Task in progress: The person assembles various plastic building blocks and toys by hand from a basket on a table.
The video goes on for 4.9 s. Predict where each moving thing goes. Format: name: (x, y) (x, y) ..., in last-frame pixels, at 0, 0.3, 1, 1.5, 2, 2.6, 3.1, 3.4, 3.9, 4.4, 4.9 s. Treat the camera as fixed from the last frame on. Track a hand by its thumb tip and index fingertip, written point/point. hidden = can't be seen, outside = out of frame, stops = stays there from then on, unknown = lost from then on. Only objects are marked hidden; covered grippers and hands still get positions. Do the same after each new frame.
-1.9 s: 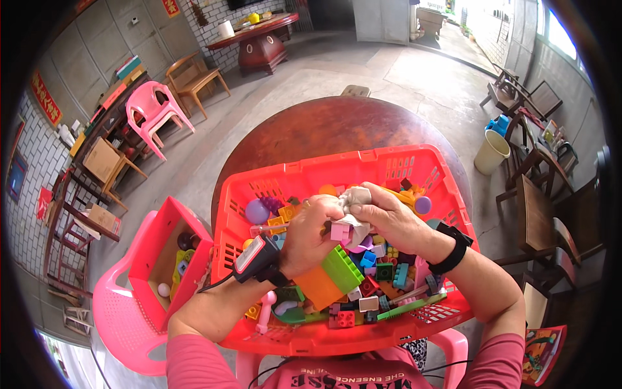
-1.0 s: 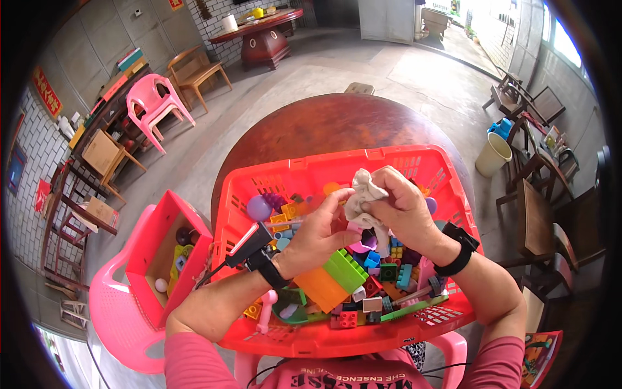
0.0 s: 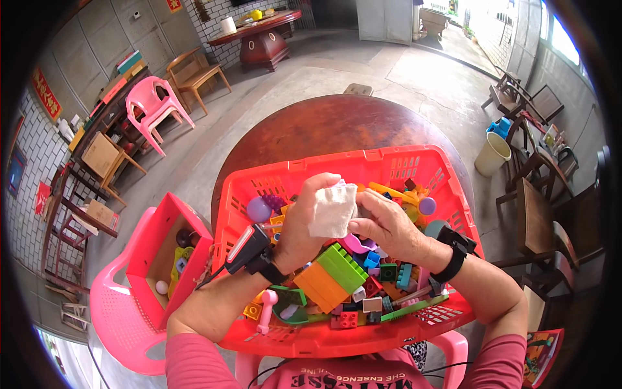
white wipe cloth: (332, 211) (362, 226) (376, 221) (358, 211) (373, 208) (383, 214) hidden hidden hidden hidden hidden
long pink block: (353, 213) (348, 207) (297, 175) (283, 177) (279, 203) (279, 203) (279, 203) hidden hidden hidden hidden
green and orange block stack: (329, 276) (329, 276) (329, 276) (329, 276) (330, 277) (323, 207) (306, 176) (319, 185) (317, 183) (316, 182) (305, 176)
purple scalloped toy cup: (356, 244) (356, 244) (356, 244) (356, 244) (356, 244) (356, 244) (356, 244) (356, 244) (398, 200) (410, 196) (414, 198)
left hand: (348, 220)/(335, 178) (355, 232)/(343, 186) (304, 192)/(298, 153) (276, 189)/(276, 156) (334, 268)/(311, 254) (321, 196)/(320, 179) (291, 165)/(285, 148) (306, 176)/(301, 155) (313, 176)/(304, 159) (313, 177)/(304, 160) (300, 172)/(292, 157)
right hand: (350, 225)/(353, 209) (357, 220)/(353, 219) (386, 206)/(374, 201) (376, 213)/(381, 198) (379, 200)/(370, 183) (388, 199)/(381, 195) (366, 296)/(348, 296) (364, 289)/(347, 286) (382, 249)/(369, 238) (396, 227)/(384, 215) (366, 291)/(360, 288)

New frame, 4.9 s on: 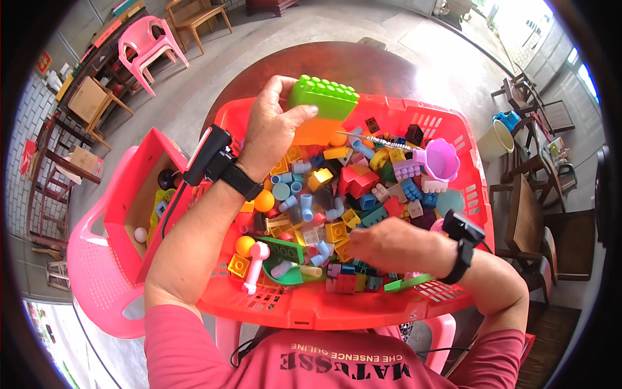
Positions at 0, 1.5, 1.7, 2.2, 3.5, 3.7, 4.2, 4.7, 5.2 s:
white wipe cloth: hidden (417, 191) (408, 196) hidden (393, 198) (391, 202) (393, 199) (396, 210) (400, 221)
green and orange block stack: (321, 110) (292, 129) (293, 130) (297, 131) (295, 124) stops
teal wheeled car base: (370, 248) (370, 248) (370, 248) hidden (369, 162) (365, 165) (341, 162) (318, 131) (332, 142)
left hand: (313, 106)/(305, 88) (268, 112)/(279, 83) (268, 109)/(284, 83) (287, 109)/(298, 94) (357, 137)/(371, 139) (351, 137)/(370, 142) (352, 131)/(356, 135) (300, 87)/(335, 102) (328, 107)/(349, 111)
right hand: (367, 253)/(360, 249) (405, 178)/(403, 167) (400, 181)/(399, 168) (368, 249)/(361, 244) (382, 173)/(389, 164) (379, 177)/(386, 166) (389, 179)/(385, 169) (372, 222)/(372, 218) (382, 195)/(378, 176)

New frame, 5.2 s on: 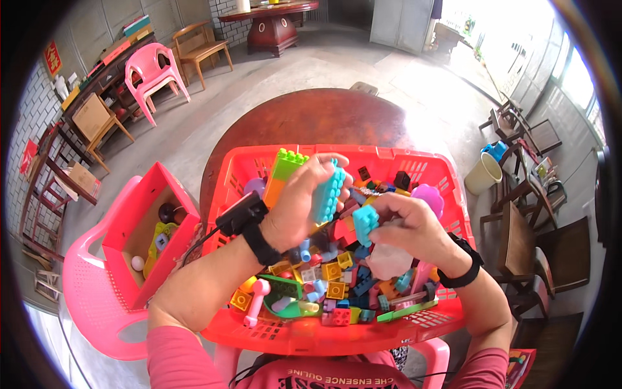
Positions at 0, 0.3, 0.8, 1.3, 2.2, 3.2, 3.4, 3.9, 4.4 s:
white wipe cloth: (389, 259) (388, 248) (378, 258) (375, 275) (387, 240) (375, 232) (373, 230) (382, 256) (382, 265)
teal wheeled car base: (328, 192) (344, 216) (348, 214) (354, 230) (344, 189) (329, 175) (326, 170) (344, 198) (350, 202)
small teal block: (364, 224) (362, 212) (363, 215) (370, 227) (358, 181) (340, 164) (338, 157) (362, 190) (369, 201)
left hand: (326, 162)/(344, 163) (353, 188)/(363, 185) (358, 202)/(361, 189) (371, 244)/(369, 204) (353, 195)/(347, 161) (332, 163)/(329, 147) (326, 160)/(328, 143) (353, 210)/(343, 165) (377, 225)/(354, 173)
right hand: (372, 236)/(369, 220) (371, 219)/(365, 212) (367, 231)/(366, 219) (365, 250)/(372, 224) (378, 207)/(382, 188) (373, 239)/(368, 224) (378, 230)/(367, 212) (367, 231)/(367, 207) (363, 242)/(374, 219)

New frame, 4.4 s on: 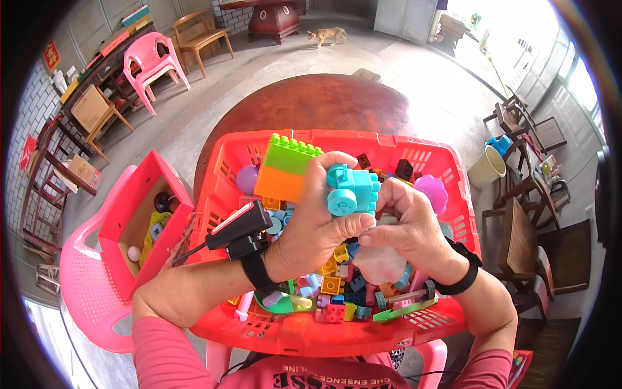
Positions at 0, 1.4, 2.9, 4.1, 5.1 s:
white wipe cloth: (380, 262) (418, 215) (399, 242) hidden (381, 244)
teal wheeled car base: (345, 192) (306, 161) (306, 161) (306, 164) (330, 187)
small teal block: (366, 192) (323, 152) (320, 152) (323, 157) (347, 188)
small white block: hidden (321, 181) (319, 180) (318, 186) (337, 216)
left hand: (374, 218)/(350, 160) (306, 133)/(324, 137) (296, 123)/(324, 137) (300, 123)/(329, 139) (343, 168)/(348, 157)
right hand: (360, 236)/(372, 211) (408, 188)/(409, 174) (390, 238)/(384, 228) (352, 259)/(353, 247) (365, 219)/(376, 199)

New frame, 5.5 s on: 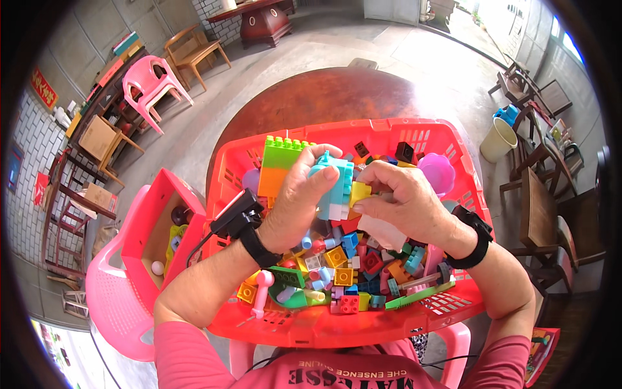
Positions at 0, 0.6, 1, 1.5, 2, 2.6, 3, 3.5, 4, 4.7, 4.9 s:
white wipe cloth: (383, 230) (379, 237) (377, 242) (378, 227) (381, 224) (388, 216) (388, 215) (386, 213) (381, 209) (402, 218) (420, 223)
teal wheeled car base: (326, 185) (327, 191) (330, 190) (334, 186) (335, 185) (357, 175) (349, 174) (338, 159) (339, 155) (320, 174) (297, 152)
small teal block: (343, 182) (343, 187) (349, 187) (350, 181) (350, 181) (371, 161) (366, 167) (354, 154) (356, 150) (337, 164) (312, 139)
small white block: (338, 211) (343, 219) (343, 224) (346, 213) (350, 210) (367, 198) (362, 198) (355, 189) (355, 189) (341, 198) (320, 174)
small yellow block: (360, 196) (358, 198) (361, 198) (362, 189) (362, 190) (381, 181) (376, 181) (366, 166) (365, 161) (351, 176) (327, 152)
left hand: (330, 165)/(338, 154) (335, 173)/(335, 161) (338, 181)/(336, 164) (332, 165)/(318, 137) (391, 379)/(420, 358) outside/(454, 385) outside outside (326, 310)/(335, 263) (330, 167)/(338, 152) (312, 151)/(320, 136)
right hand: (361, 208)/(365, 188) (358, 209)/(365, 192) (355, 213)/(366, 196) (357, 197)/(366, 186) (359, 201)/(367, 186) (375, 180)/(383, 177) (371, 183)/(376, 178) (364, 174)/(370, 164) (363, 174)/(365, 155) (374, 187)/(375, 179) (396, 199)/(394, 190)

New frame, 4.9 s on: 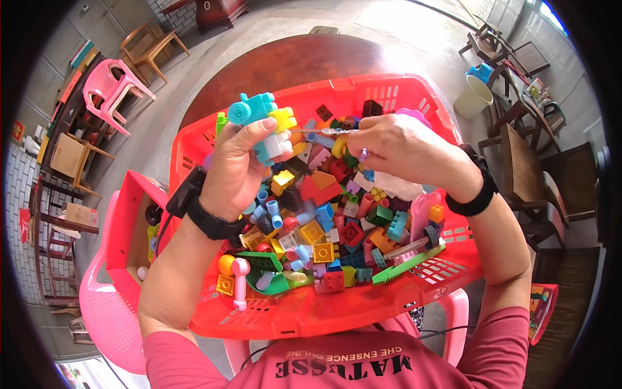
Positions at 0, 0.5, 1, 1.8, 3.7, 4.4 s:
white wipe cloth: (398, 185) (383, 189) (363, 194) (362, 185) (361, 199) (349, 218)
teal wheeled car base: (250, 124) (247, 120) (251, 128) (247, 129) (268, 139) (265, 147)
small teal block: (264, 108) (262, 105) (269, 111) (265, 113) (286, 129) (288, 134)
small white block: (278, 144) (276, 142) (293, 148) (289, 152) hidden hidden
small yellow block: (283, 120) (281, 117) (293, 120) (289, 124) (309, 138) (312, 144)
blue and yellow block pair: hidden hidden (327, 138) (323, 136) (326, 156) (320, 170)
left hand: (265, 120)/(274, 104) (265, 118)/(273, 99) (277, 128)/(266, 104) (270, 130)/(271, 110) (304, 148)/(285, 126) (303, 150)/(302, 126)
right hand: (368, 161)/(365, 152) (374, 171)/(372, 165) (341, 141)/(331, 134) (339, 137)/(325, 132) (329, 171)/(330, 153) (319, 184)/(333, 164)

